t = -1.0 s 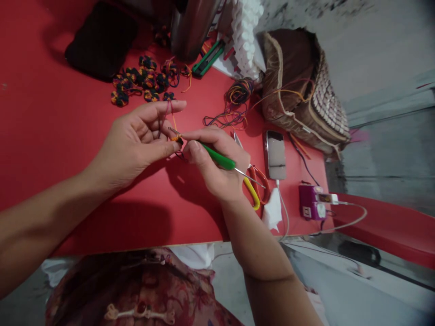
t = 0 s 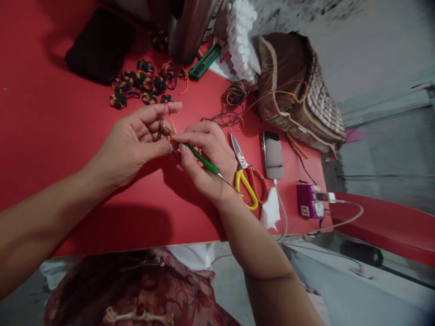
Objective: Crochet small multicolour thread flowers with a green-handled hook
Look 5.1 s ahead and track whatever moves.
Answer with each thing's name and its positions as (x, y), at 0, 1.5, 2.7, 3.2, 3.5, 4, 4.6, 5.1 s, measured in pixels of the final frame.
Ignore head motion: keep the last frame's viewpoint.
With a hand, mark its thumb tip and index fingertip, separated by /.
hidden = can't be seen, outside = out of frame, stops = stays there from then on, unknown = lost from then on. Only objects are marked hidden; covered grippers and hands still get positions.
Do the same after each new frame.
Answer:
green-handled crochet hook: (203, 160) (218, 149) (217, 153) (219, 147) (216, 149) (216, 152) (222, 147) (223, 149)
left hand: (182, 141)/(182, 108) (184, 141)/(183, 105) (187, 143)/(183, 92) (180, 146)/(182, 91) (175, 148)/(184, 109) (172, 149)/(179, 102) (174, 151)/(187, 110) (179, 151)/(185, 109)
right hand: (184, 147)/(170, 142) (186, 138)/(186, 137) (182, 138)/(192, 142) (203, 121)/(199, 139) (199, 126)/(196, 140) (196, 130)/(193, 141) (219, 113)/(200, 146) (220, 118)/(199, 144)

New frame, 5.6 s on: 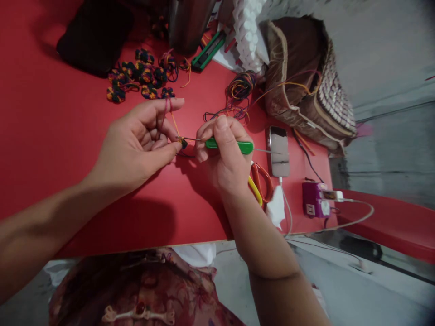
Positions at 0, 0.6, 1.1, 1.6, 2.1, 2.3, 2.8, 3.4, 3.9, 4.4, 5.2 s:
green-handled crochet hook: (228, 146) (210, 161) (216, 162) (221, 155) (226, 147) (228, 147) (230, 148) (218, 162) (197, 176) (196, 172) (191, 174)
small multicolour crochet flower with trailing thread: (182, 143) (178, 143) (182, 142) (184, 142) (179, 139) (179, 138) (178, 138) (173, 137) (170, 135) (171, 133) (168, 129)
left hand: (180, 147)/(187, 104) (173, 155)/(192, 94) (180, 144)/(183, 105) (181, 144)/(180, 103) (179, 142)/(180, 92) (175, 143)/(174, 92) (181, 141)/(177, 92) (179, 137)/(173, 95) (178, 134)/(177, 92) (182, 131)/(172, 90) (172, 132)/(163, 91)
right hand: (221, 112)/(202, 139) (176, 145)/(181, 151) (180, 146)/(182, 143) (188, 141)/(194, 144) (202, 132)/(206, 140) (202, 130)/(208, 139) (204, 132)/(206, 141) (189, 145)/(188, 154) (174, 155)/(169, 160) (173, 153)/(167, 156) (173, 151)/(164, 156)

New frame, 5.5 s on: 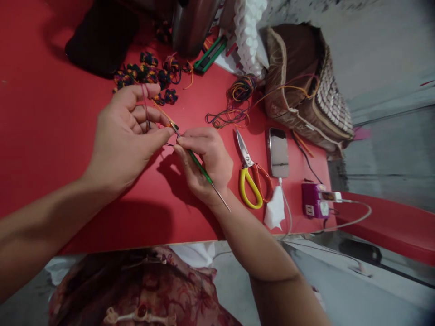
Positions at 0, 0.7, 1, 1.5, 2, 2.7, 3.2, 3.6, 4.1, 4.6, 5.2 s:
green-handled crochet hook: (199, 166) (215, 157) (217, 158) (218, 151) (218, 151) (220, 142) (230, 143) (231, 142) (231, 145) (214, 169) (217, 158)
small multicolour crochet flower with trailing thread: (174, 128) (187, 140) (186, 140) (187, 135) (187, 136) (186, 135) (186, 142) (185, 140) (182, 140) (178, 139) (178, 137)
left hand: (177, 130)/(161, 92) (191, 143)/(186, 104) (189, 142)/(187, 102) (188, 137)/(182, 96) (187, 137)/(179, 104) (184, 138)/(179, 104) (183, 143)/(185, 107) (184, 143)/(182, 105) (180, 144)/(180, 106) (179, 140)/(179, 105) (187, 140)/(182, 104)
right hand: (176, 149)/(175, 146) (192, 143)/(184, 141) (191, 143)/(186, 143) (192, 135)/(189, 136) (194, 136)/(191, 136) (198, 132)/(193, 132) (223, 118)/(195, 141) (240, 105)/(205, 140) (219, 119)/(201, 142) (187, 146)/(182, 156) (201, 134)/(184, 149)

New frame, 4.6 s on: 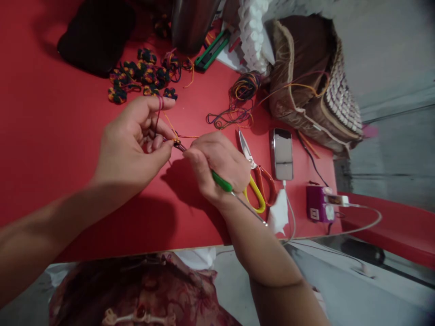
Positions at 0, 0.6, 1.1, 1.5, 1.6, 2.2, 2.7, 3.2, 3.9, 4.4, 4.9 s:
green-handled crochet hook: (215, 176) (218, 165) (229, 157) (231, 158) (230, 158) (220, 173) (219, 175) (234, 161) (233, 160) (213, 179) (222, 166)
left hand: (178, 143)/(177, 106) (186, 143)/(181, 106) (178, 141)/(173, 108) (177, 144)/(176, 104) (179, 142)/(178, 105) (183, 144)/(182, 109) (191, 144)/(182, 110) (180, 141)/(178, 107) (179, 141)/(178, 106) (183, 142)/(193, 113) (179, 142)/(186, 109)
right hand: (186, 151)/(181, 161) (200, 139)/(182, 154) (225, 130)/(196, 149) (224, 128)/(197, 148) (223, 132)/(196, 150) (200, 144)/(184, 162) (194, 146)/(182, 161) (228, 133)/(198, 148) (223, 132)/(197, 149) (185, 151)/(180, 161) (193, 137)/(184, 153)

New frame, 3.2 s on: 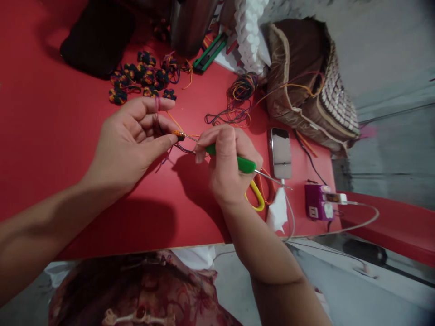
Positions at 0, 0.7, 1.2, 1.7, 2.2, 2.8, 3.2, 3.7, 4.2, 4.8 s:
green-handled crochet hook: (231, 158) (230, 158) (212, 176) (220, 163) (214, 171) (222, 163) (228, 150) (230, 151) (236, 152) (228, 165)
small multicolour crochet flower with trailing thread: (179, 136) (179, 138) (175, 140) (174, 139) (174, 133) (175, 133) (184, 142) (187, 143) (183, 142) (178, 141)
left hand: (179, 140)/(177, 107) (178, 140)/(177, 106) (182, 141)/(191, 113) (178, 141)/(185, 109) (186, 136)/(174, 105) (182, 139)/(171, 102) (186, 147)/(182, 114) (181, 145)/(185, 116) (173, 144)/(183, 116) (180, 142)/(180, 120)
right hand: (225, 131)/(196, 146) (220, 130)/(196, 148) (184, 149)/(179, 159) (192, 136)/(183, 151) (185, 150)/(172, 154) (201, 142)/(187, 147) (218, 127)/(195, 144) (220, 128)/(197, 143) (227, 128)/(202, 148) (207, 138)/(191, 156)

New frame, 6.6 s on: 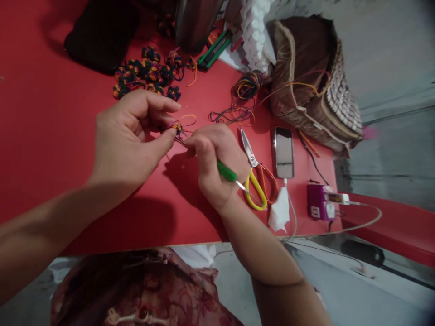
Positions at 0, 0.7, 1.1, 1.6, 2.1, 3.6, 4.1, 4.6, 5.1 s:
green-handled crochet hook: (219, 167) (195, 187) (208, 172) (216, 164) (196, 175) (218, 164) (217, 157) (249, 142) (267, 133)
small multicolour crochet flower with trailing thread: (177, 129) (177, 128) (177, 128) (177, 133) (176, 126) (185, 131) (184, 131) (210, 126) (252, 125)
left hand: (182, 133)/(181, 111) (182, 131)/(182, 109) (181, 130)/(183, 111) (189, 133)/(200, 122) (170, 125)/(185, 94) (190, 132)/(186, 105) (186, 134)/(184, 105) (195, 120)/(188, 111) (195, 137)/(179, 149)
right hand: (193, 138)/(181, 146) (163, 153)/(166, 155) (181, 148)/(171, 150) (194, 132)/(179, 141) (171, 149)/(166, 151) (193, 141)/(178, 142) (191, 137)/(185, 125) (221, 127)/(207, 123) (265, 111)/(231, 116)

